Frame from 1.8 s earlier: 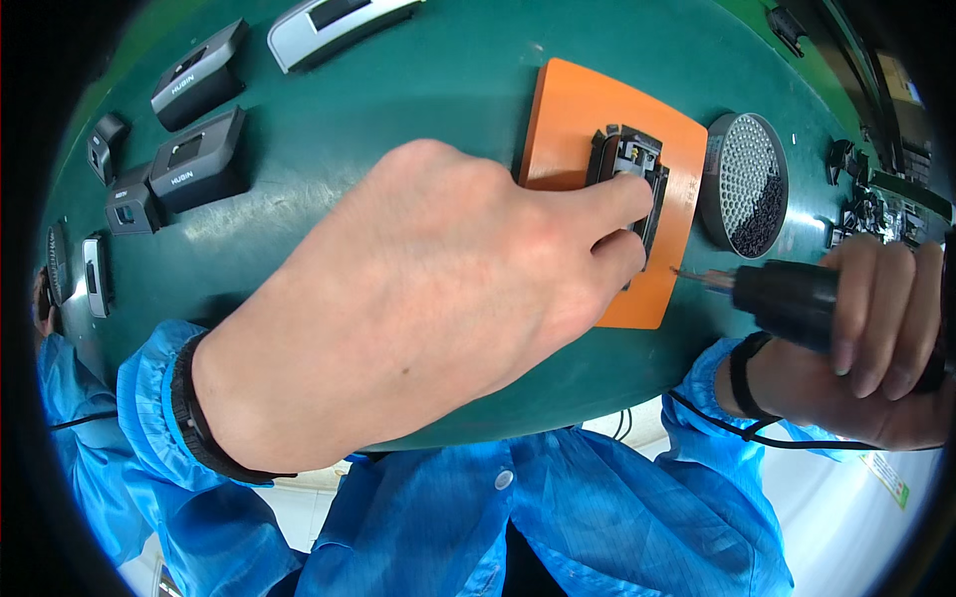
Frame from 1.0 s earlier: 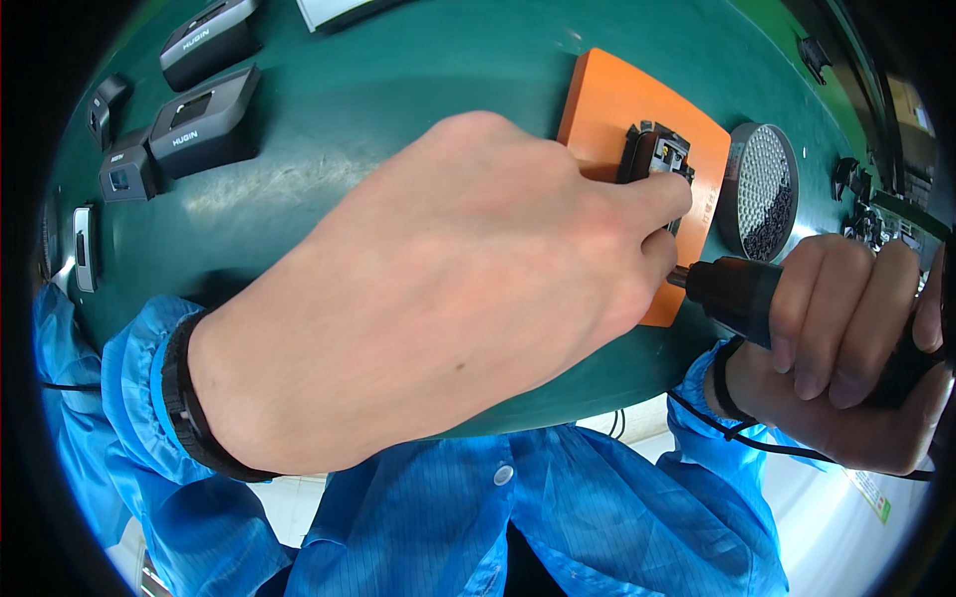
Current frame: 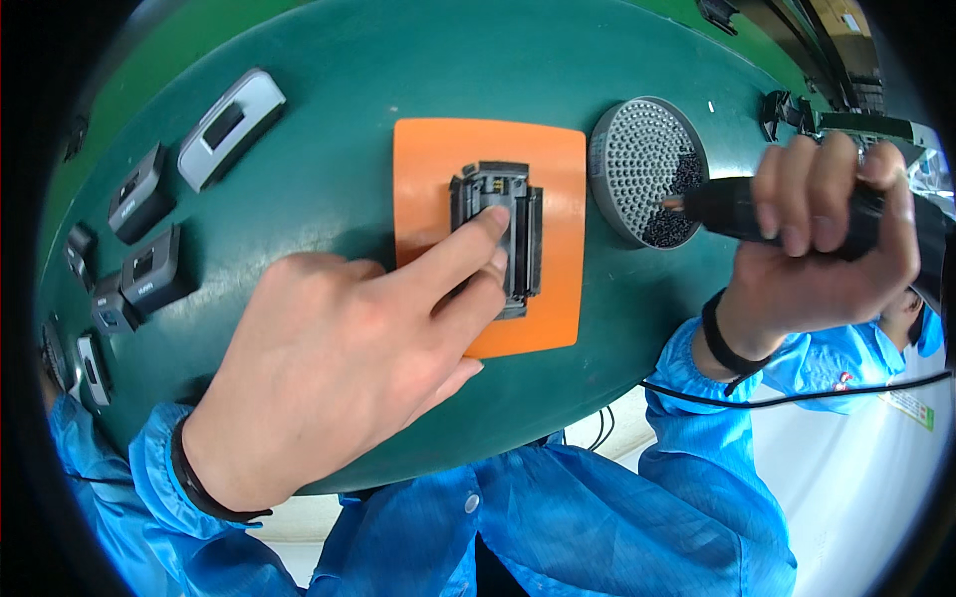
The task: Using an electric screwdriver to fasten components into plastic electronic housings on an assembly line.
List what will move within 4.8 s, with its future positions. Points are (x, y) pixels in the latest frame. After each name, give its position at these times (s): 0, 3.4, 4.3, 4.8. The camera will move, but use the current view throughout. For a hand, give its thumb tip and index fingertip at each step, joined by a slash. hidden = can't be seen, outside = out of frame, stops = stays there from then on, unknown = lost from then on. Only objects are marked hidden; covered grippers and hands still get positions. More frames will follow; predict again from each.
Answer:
black electric screwdriver: (822, 216) (825, 207) (824, 205) (869, 190)
gray and black plastic housing: (496, 239) (501, 252) (512, 218) (497, 212)
left hand: (428, 382)/(467, 284) (450, 347)/(478, 241) (464, 365)/(469, 248) (436, 341)/(449, 277)

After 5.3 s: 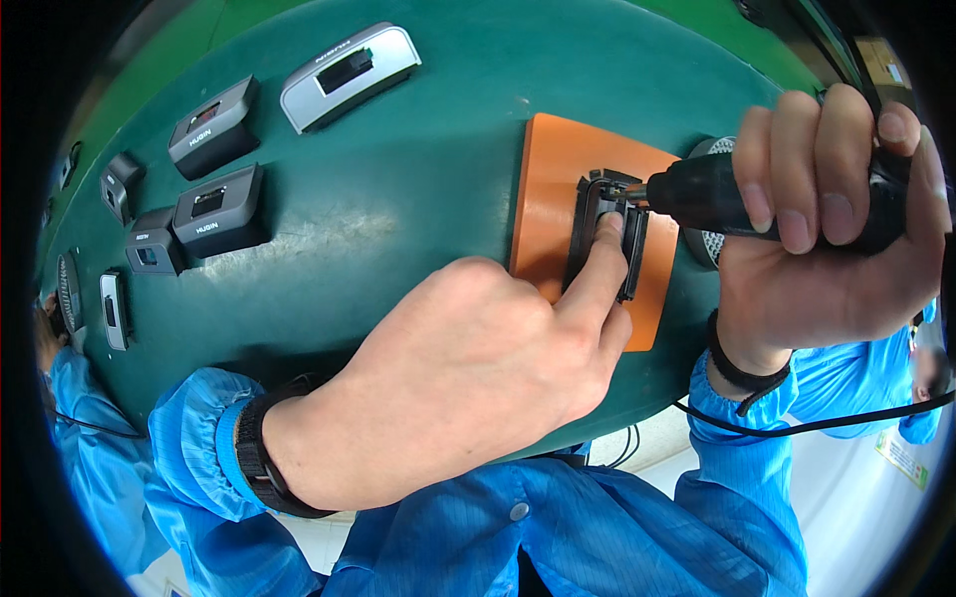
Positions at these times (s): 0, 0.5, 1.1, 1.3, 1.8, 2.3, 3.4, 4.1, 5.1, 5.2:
black electric screwdriver: (807, 199) (805, 209) (808, 165) (901, 234) (891, 268) (877, 268) (861, 266) (877, 252) (855, 195) (855, 192)
gray and black plastic housing: (609, 239) (611, 240) (592, 219) (626, 220) outside outside hidden hidden hidden hidden
gray and black plastic housing: (350, 76) (350, 76) (350, 76) (350, 76) (350, 76) (350, 76) (611, 275) (598, 245) (599, 261) (601, 260)
left hand: (535, 322)/(559, 296) (535, 328)/(561, 295) (524, 301)/(568, 261) (535, 309)/(568, 269) outside (350, 86)/(338, 40) (517, 274)/(555, 262) (554, 326)/(571, 276) (527, 369)/(563, 291) (530, 369)/(566, 291)
right hand: (926, 186)/(880, 140) (925, 200)/(884, 150) (898, 136)/(840, 93) unknown

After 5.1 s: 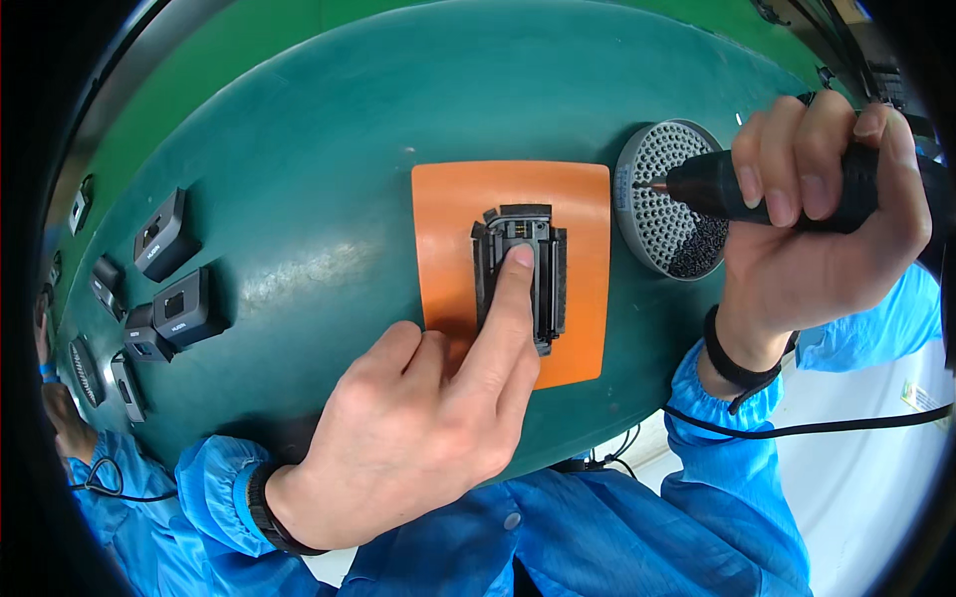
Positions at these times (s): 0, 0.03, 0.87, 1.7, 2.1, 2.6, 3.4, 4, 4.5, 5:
black electric screwdriver: (814, 187) (815, 182) (788, 156) (710, 177) (878, 185) (836, 152) (866, 285) (715, 372) (695, 390) (942, 241)
gray and black plastic housing: (520, 281) (522, 279) (551, 250) (548, 256) (525, 262) (524, 269) (549, 245) (542, 235) (539, 229) (530, 264)
left hand: (462, 392)/(479, 320) (464, 392)/(482, 320) (504, 341)/(486, 338) (488, 355)/(486, 335) (480, 368)/(482, 328) (479, 379)/(490, 314) (457, 368)/(493, 302) (509, 326)/(534, 297) (503, 319)/(522, 289) (453, 391)/(496, 301)

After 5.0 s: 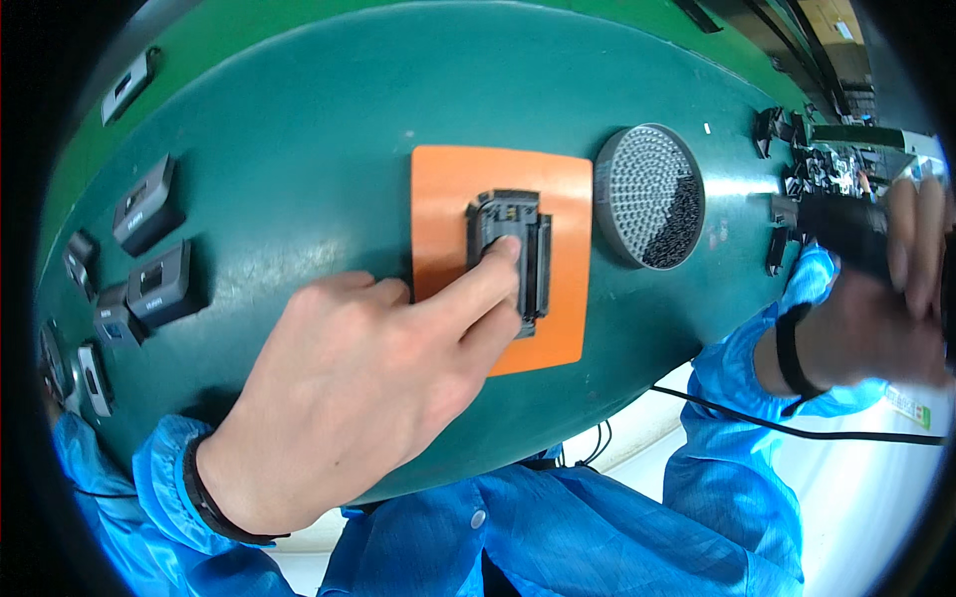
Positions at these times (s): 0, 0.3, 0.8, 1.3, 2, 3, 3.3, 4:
black electric screwdriver: (889, 246) (808, 173) (791, 209) (798, 197) (768, 192) (731, 209) (693, 189) (660, 182)
gray and black plastic housing: (508, 266) (490, 277) (493, 273) (487, 270) (486, 272) (526, 253) (530, 246) (514, 248)
left hand: (429, 386)/(476, 299) (425, 392)/(465, 308) (427, 392)/(466, 308) (423, 389)/(467, 303) (427, 385)/(461, 305) (470, 360)/(462, 354) (470, 360)/(460, 353) (459, 361)/(448, 356)

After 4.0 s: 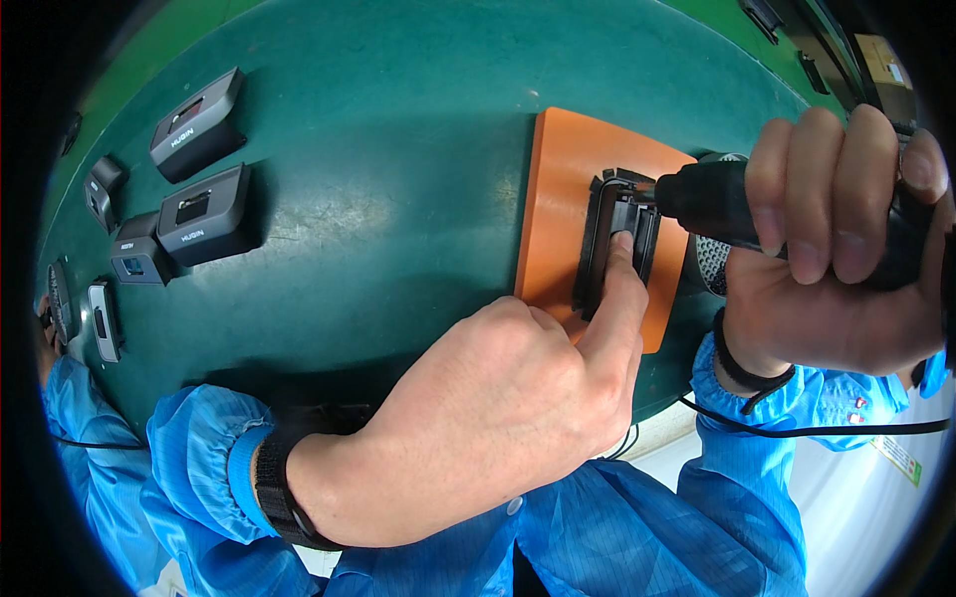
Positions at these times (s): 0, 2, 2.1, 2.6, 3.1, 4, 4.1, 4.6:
black electric screwdriver: (814, 213) (839, 223) (860, 250) (795, 337) (781, 330) (791, 325) (795, 326) (799, 323)
gray and black plastic housing: (620, 243) (607, 255) (624, 255) (637, 239) (634, 245) (652, 260) (654, 259) (645, 257)
left hand: (546, 351)/(537, 344) (516, 381)/(566, 289) (518, 376)/(578, 282) (569, 372)/(631, 279) (573, 374)/(635, 288) (583, 337)/(613, 259) (577, 335)/(607, 265) (580, 334)/(603, 262)
right hand: (938, 233)/(902, 199) (912, 214)/(885, 193) (935, 254)/(915, 243) (894, 409)/(865, 384) (892, 386)/(859, 364) (901, 363)/(875, 351) (903, 363)/(877, 351) (911, 355)/(887, 338)

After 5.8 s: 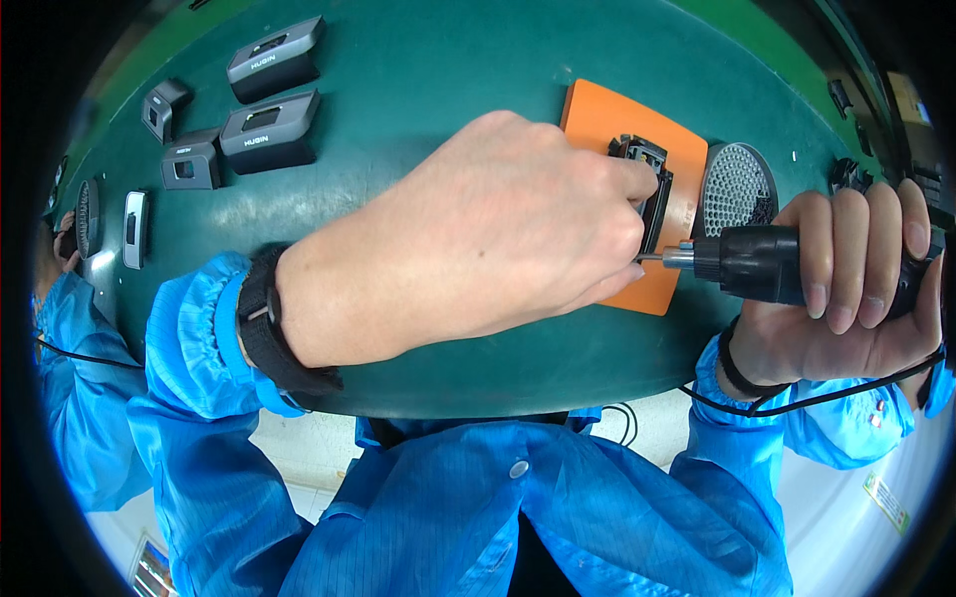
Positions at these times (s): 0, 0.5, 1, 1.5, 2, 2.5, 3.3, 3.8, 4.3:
black electric screwdriver: (829, 269) (821, 270) (821, 268) (792, 276) (777, 306) (805, 310) (901, 338) (889, 300) (877, 295)
gray and black plastic housing: (642, 197) (645, 201) (642, 203) (617, 214) (616, 226) (624, 216) outside outside outside
gray and black plastic housing: hidden hidden hidden hidden hidden (738, 24) (738, 24) (730, 39) (787, 94)
left hand: (595, 257)/(579, 231) (594, 255)/(577, 238) (568, 265)/(616, 210) (588, 272)/(703, 157) (611, 281)/(706, 165) (595, 277)/(638, 194) outside (729, 44)/(715, 11) (753, 80)/(770, 72)
right hand: (939, 284)/(926, 257) (936, 285)/(919, 258) (942, 297)/(926, 256) (917, 312)/(886, 265) (890, 340)/(856, 291) (858, 286)/(811, 238) (922, 328)/(908, 312) (915, 288)/(897, 277) (924, 316)/(915, 302)

